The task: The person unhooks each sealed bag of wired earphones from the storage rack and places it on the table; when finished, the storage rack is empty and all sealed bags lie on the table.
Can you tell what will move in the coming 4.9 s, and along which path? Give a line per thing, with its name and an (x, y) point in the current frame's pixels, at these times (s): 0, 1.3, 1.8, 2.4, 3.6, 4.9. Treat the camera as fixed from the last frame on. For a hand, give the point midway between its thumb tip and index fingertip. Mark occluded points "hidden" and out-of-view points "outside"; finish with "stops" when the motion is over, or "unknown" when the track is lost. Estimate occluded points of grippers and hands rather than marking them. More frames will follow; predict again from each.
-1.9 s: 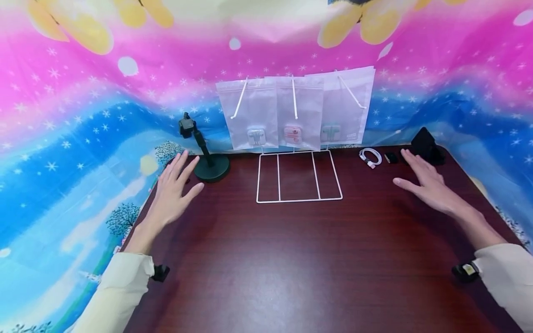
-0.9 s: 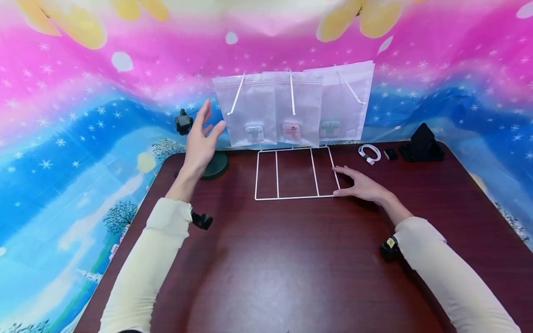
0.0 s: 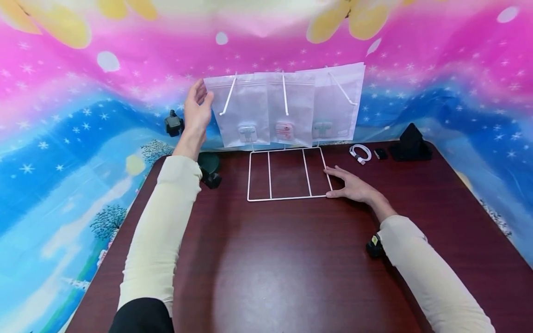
sealed bag of light blue earphones: (239, 111) (235, 131) (229, 148) (224, 158) (211, 201) (221, 217)
left hand: (203, 85) (201, 108) (191, 119) (180, 129) (173, 161) (194, 183)

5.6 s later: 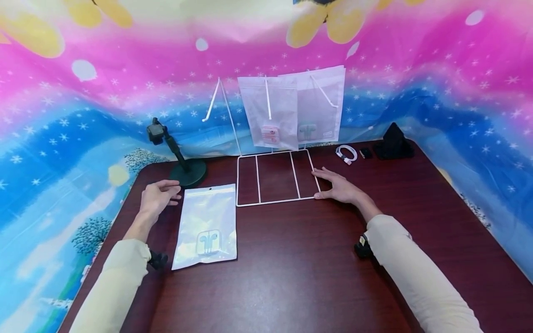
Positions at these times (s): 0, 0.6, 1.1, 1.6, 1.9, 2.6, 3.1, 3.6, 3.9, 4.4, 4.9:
sealed bag of pink earphones: (270, 112) (270, 112) (270, 112) (270, 112) (270, 112) (270, 113) (267, 116) (271, 124) (269, 128) (272, 149) (269, 156)
left hand: (175, 184) (191, 160) (218, 134) (233, 114) (235, 104) (239, 96) (241, 95) (244, 105) (244, 111) (241, 123) (238, 128)

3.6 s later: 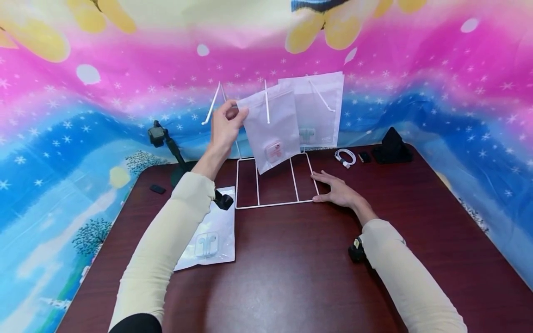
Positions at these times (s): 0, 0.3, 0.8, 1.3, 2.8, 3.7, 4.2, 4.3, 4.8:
sealed bag of pink earphones: (270, 127) (268, 131) (270, 152) (267, 158) (197, 191) (120, 221) (126, 221) (127, 223) (136, 234)
left hand: (244, 108) (243, 114) (241, 126) (237, 130) (157, 168) (64, 190) (80, 191) (84, 191) (103, 199)

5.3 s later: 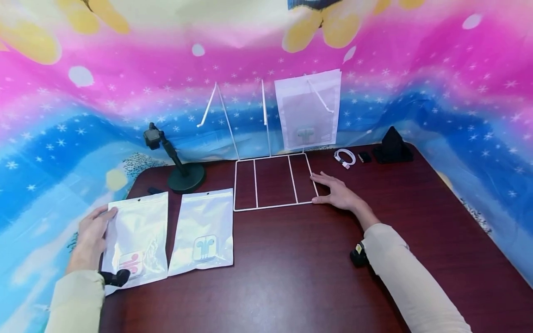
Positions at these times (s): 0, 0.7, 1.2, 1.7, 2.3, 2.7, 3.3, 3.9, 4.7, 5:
left hand: (109, 205) (114, 206) (123, 191) (168, 173) (213, 173) (230, 184) (231, 191) stops

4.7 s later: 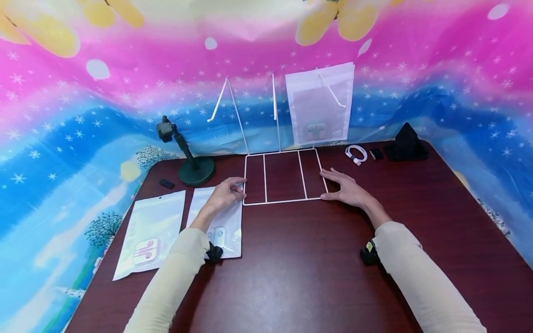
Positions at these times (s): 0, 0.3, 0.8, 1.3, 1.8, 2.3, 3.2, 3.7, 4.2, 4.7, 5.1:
sealed bag of mint green earphones: (320, 105) (320, 105) (320, 105) (320, 105) (321, 109) (324, 121) (336, 145) (342, 149) (350, 156) (368, 181) (379, 186)

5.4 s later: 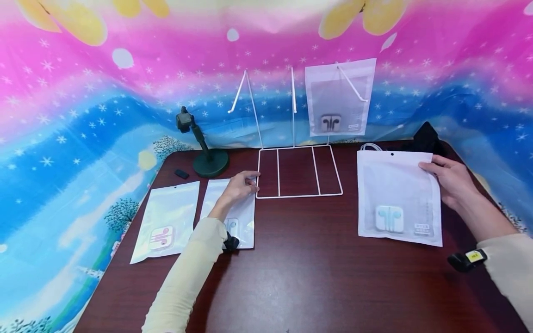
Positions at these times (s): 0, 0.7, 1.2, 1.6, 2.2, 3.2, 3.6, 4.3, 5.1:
sealed bag of mint green earphones: (399, 197) (392, 203) (387, 202) stops
right hand: (415, 156) (402, 167) (400, 169) (402, 168) (404, 161) (385, 97) (377, 87) (369, 81) (367, 72)

